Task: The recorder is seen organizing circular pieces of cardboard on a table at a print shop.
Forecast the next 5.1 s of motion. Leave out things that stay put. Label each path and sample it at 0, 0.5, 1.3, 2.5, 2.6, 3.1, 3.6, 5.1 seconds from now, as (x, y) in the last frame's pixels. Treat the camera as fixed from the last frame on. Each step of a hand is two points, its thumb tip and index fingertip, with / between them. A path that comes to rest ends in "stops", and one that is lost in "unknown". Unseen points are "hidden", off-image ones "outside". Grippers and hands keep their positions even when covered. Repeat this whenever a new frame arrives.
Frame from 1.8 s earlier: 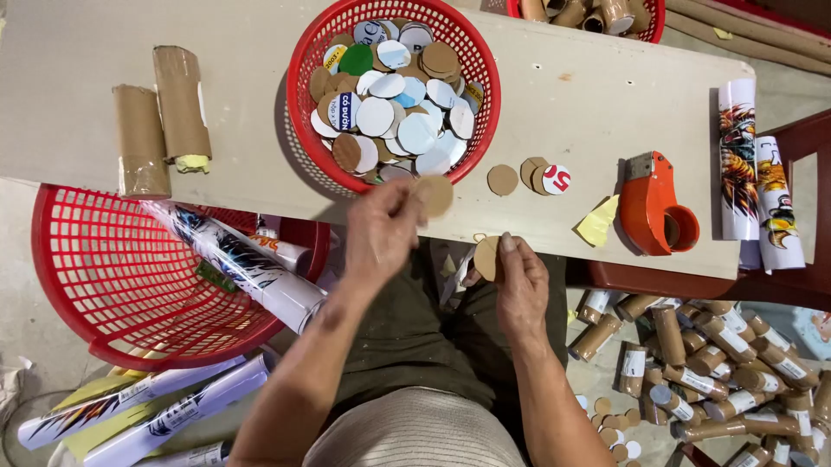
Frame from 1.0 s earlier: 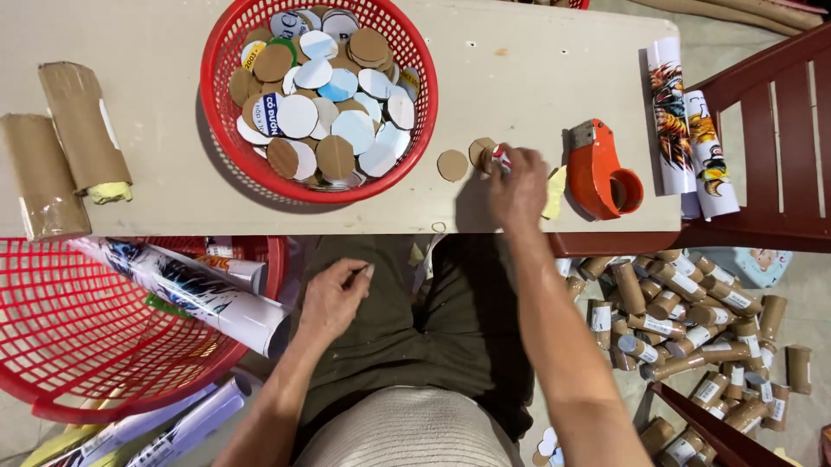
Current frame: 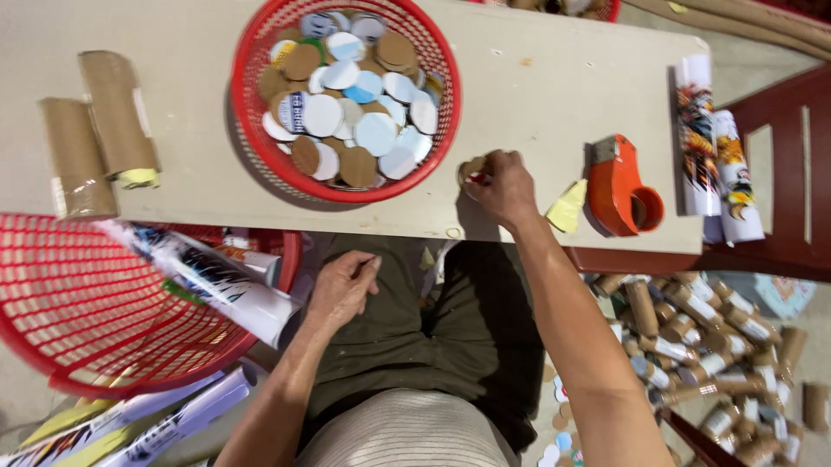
small red basket of cardboard discs: (347, 93) (347, 93) (347, 93) (347, 93) (347, 93) (347, 93) (347, 93) (251, 21)
white disc with red number: (478, 175) hidden hidden (400, 118) stops
small stack of white discs: (475, 170) (402, 249) (384, 257) (383, 281) (383, 277) (372, 276) (371, 274) hidden
left hand: (378, 264)/(380, 264) (435, 246)/(420, 206) (389, 247)/(406, 221) (382, 265)/(399, 254) (382, 261)/(397, 255) (363, 247)/(393, 240) (369, 248)/(384, 222) (223, 115)/(232, 114)
right hand: (467, 187)/(481, 161) (412, 241)/(436, 229) (413, 272)/(419, 265) (415, 163)/(451, 127) (417, 201)/(425, 179) (432, 172)/(423, 192) (380, 261)/(385, 277) (510, 272)/(518, 258)

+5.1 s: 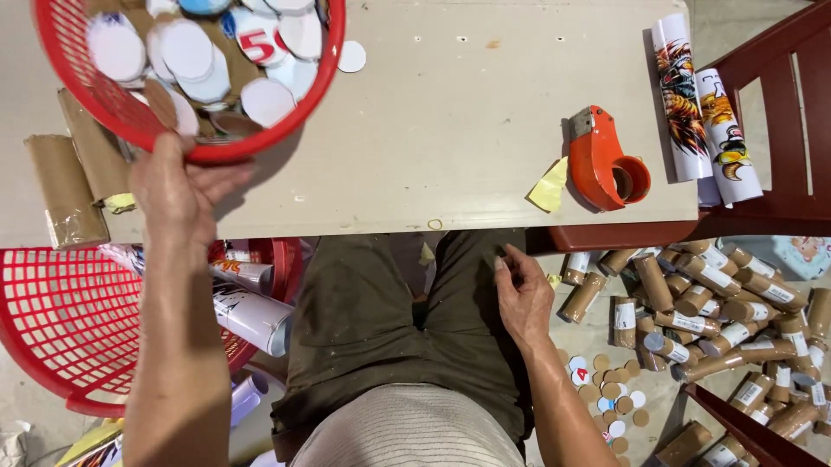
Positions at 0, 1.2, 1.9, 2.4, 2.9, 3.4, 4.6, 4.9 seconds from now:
small red basket of cardboard discs: (191, 45) (374, 117) (402, 124) (308, 67) (296, 61) stops
rolled white poster with blue artwork: (214, 305) (214, 305) (214, 305) (214, 305) (214, 305) (214, 305) (114, 356) (77, 356)
left hand: (182, 140)/(195, 138) (307, 176)/(313, 175) (411, 249)/(387, 202) (344, 174)/(320, 169) (321, 192)/(303, 167) (234, 367)/(228, 368) (155, 398)/(93, 362) (132, 377)/(95, 329)
right hand: (499, 263)/(508, 247) (471, 166)/(484, 146) (494, 160)/(512, 129) (498, 263)/(501, 251) (490, 247)/(495, 235) (489, 244)/(491, 234) (480, 247)/(485, 235) (478, 248)/(484, 237)

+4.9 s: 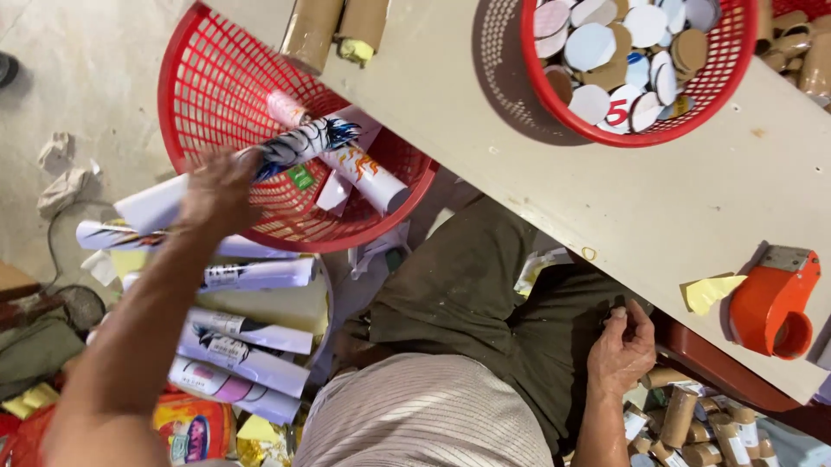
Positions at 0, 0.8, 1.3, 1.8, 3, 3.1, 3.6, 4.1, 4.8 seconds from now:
small red basket of cardboard discs: (639, 52) (639, 52) (639, 52) (639, 52) (639, 52) (652, 39) (611, 48) (619, 50) (619, 50)
rolled white poster with blue artwork: (240, 169) (239, 129) stops
rolled white poster with orange artwork: (365, 173) (344, 186) (333, 163) (360, 196) stops
white disc with red number: (621, 110) (621, 110) (621, 110) (621, 110) hidden hidden hidden outside outside
bunch of brown and white discs: hidden hidden hidden hidden (603, 48) (606, 37) (574, 40) outside (598, 3)
brown cardboard disc: hidden hidden hidden hidden hidden hidden hidden (535, 19) (609, 30)
left hand: (257, 213)/(255, 153) (382, 212)/(365, 182) (384, 204)/(376, 205) (552, 172)/(542, 112) (577, 72)/(619, 29) (574, 67)/(621, 21) (570, 69)/(595, 26) outside (599, 10)/outside
right hand: (621, 311)/(630, 304) (626, 316)/(633, 310) (623, 314)/(632, 307) (625, 319)/(632, 312) (681, 141)/(712, 151) (650, 128)/(676, 120) (604, 150)/(605, 151) (604, 280)/(610, 258) (614, 270)/(619, 245)

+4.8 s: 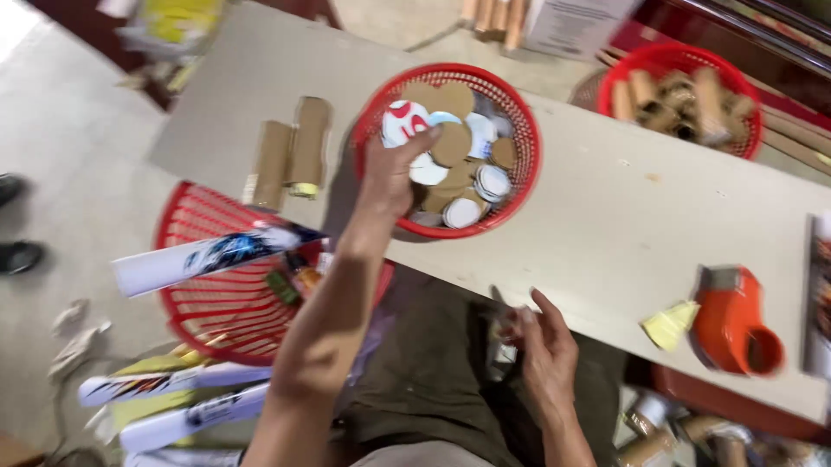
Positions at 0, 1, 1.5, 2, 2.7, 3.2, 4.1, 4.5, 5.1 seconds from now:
white disc with red number: (406, 122) (518, 264) (521, 241) (510, 246) (521, 259) (517, 256) (515, 248) (512, 244) (536, 254)
bunch of brown and white discs: (435, 130) (528, 288) (529, 266) (519, 269) (520, 287) (519, 287) (521, 283) (515, 282) (511, 293)
brown cardboard disc: hidden (583, 259) (565, 245) (565, 245) (565, 245) (565, 245) hidden hidden hidden
brown cardboard disc: (451, 143) (542, 296) (548, 267) (558, 265) (581, 242) hidden hidden hidden hidden
light blue cardboard disc: hidden (553, 277) (552, 248) (539, 258) (544, 281) (541, 276) (584, 237) stops
left hand: (434, 134)/(427, 118) (536, 280)/(531, 269) (539, 253)/(518, 242) (528, 258)/(509, 247) (535, 278)/(518, 255) (532, 274)/(516, 255) (531, 267)/(528, 263) (531, 260)/(523, 258) (541, 283)/(537, 274)
right hand: (527, 312)/(533, 290) (607, 266)/(591, 271) (547, 274)/(562, 269) (571, 268)/(562, 275) (559, 261)/(553, 261) (579, 263)/(571, 266) (600, 249)/(584, 256) (554, 259)/(547, 272) (542, 256)/(555, 242)

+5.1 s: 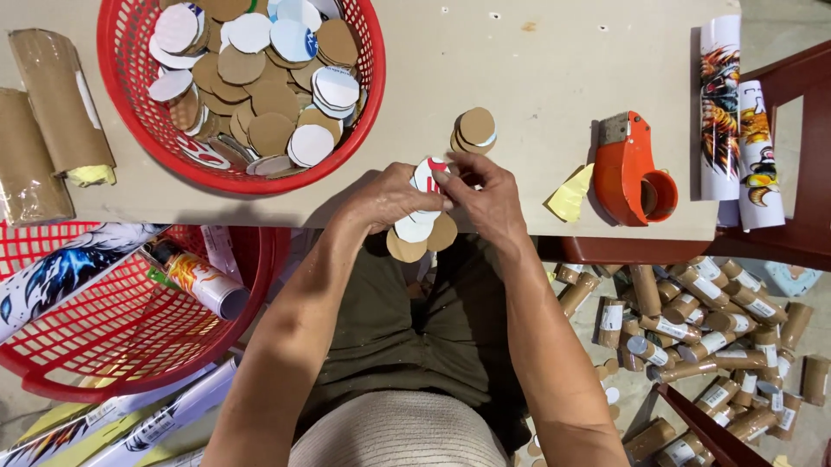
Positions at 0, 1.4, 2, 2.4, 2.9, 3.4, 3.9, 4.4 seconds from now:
white disc with red number: (432, 175) (461, 155) stops
bunch of brown and white discs: (419, 223) (426, 198) (433, 204) (430, 207) stops
pale blue cardboard disc: hidden (424, 191) (437, 194) (480, 160) (461, 128) stops
white disc with blue mark: hidden hidden hidden (436, 197) (466, 157) (478, 143) stops
left hand: (447, 206)/(445, 191) (449, 183)/(440, 175) (455, 180)/(450, 199) (443, 190)/(449, 186) (441, 162)/(447, 190) (439, 165)/(444, 176) (448, 166)/(446, 178) (449, 176)/(449, 185)
right hand: (443, 173)/(456, 150) (490, 160)/(486, 167) (441, 209)/(443, 176) (493, 158)/(492, 168) (474, 168)/(466, 174) (460, 182)/(455, 192) (458, 184)/(457, 200) (458, 191)/(450, 193)

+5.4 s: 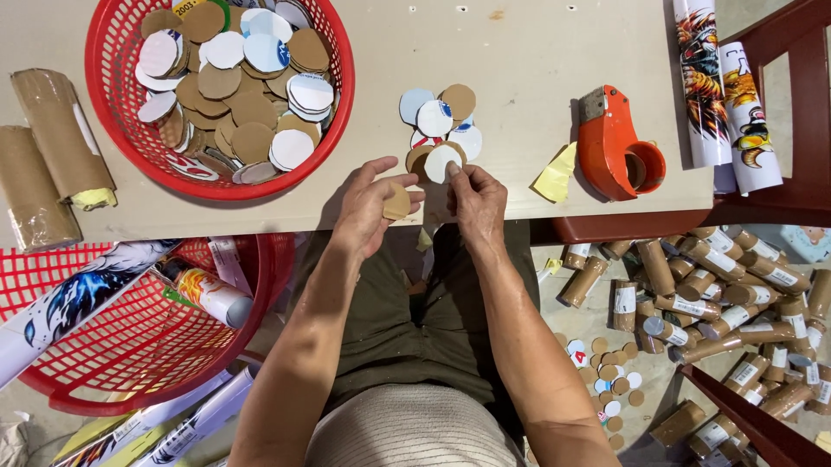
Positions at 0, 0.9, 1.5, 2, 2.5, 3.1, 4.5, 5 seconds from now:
small stack of cardboard discs: hidden hidden hidden (360, 160) (427, 204) (422, 199) (426, 209) (450, 136)
left hand: (390, 184)/(394, 162) (327, 138)/(317, 83) (352, 121)/(343, 109) (349, 154)/(360, 143) (435, 197)/(438, 178) (434, 187)/(436, 184) (403, 175)/(416, 182) (317, 149)/(309, 94)
right hand: (450, 165)/(445, 178) (460, 189)/(457, 181) (491, 236)/(491, 224) (480, 232)/(472, 215) (442, 216)/(444, 212) (446, 201)/(449, 200) (433, 206)/(431, 198) (480, 192)/(497, 172)

